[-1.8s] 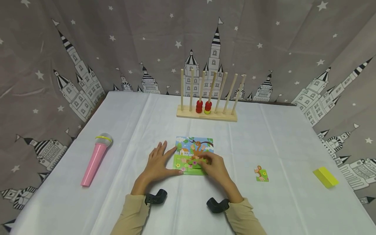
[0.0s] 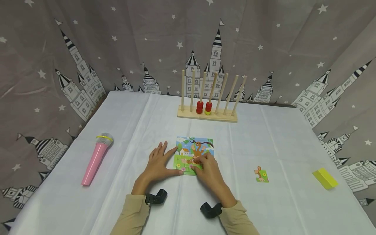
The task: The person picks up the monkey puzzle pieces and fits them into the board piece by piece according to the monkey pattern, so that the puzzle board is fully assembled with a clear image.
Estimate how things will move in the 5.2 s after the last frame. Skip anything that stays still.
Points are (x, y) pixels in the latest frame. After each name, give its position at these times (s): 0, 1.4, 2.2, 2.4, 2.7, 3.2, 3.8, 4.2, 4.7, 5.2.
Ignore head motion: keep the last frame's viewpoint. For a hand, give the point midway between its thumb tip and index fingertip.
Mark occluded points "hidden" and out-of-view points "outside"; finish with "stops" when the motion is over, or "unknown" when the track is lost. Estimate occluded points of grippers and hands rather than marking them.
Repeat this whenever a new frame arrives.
green puzzle piece with monkey arm: (261, 175) (261, 175) (261, 175) (261, 175) (262, 174) (262, 175) (263, 175) (264, 177) (261, 176) (250, 171)
right hand: (186, 164) (213, 165) (256, 167) (257, 169) (255, 172) (254, 173) (252, 173) (251, 175) (248, 173) (237, 169)

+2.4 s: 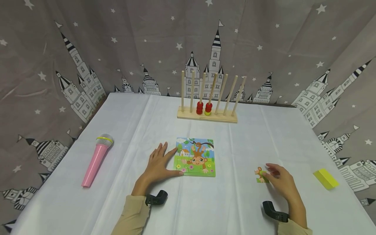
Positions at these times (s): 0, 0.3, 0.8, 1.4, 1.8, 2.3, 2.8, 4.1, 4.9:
green puzzle piece with monkey arm: (261, 176) (262, 174) (262, 175) (263, 175) (264, 177) (261, 176) (250, 171) (207, 164) (208, 165)
right hand: (257, 169) (255, 172) (254, 173) (253, 173) (251, 175) (248, 173) (237, 169) (198, 160) (199, 162)

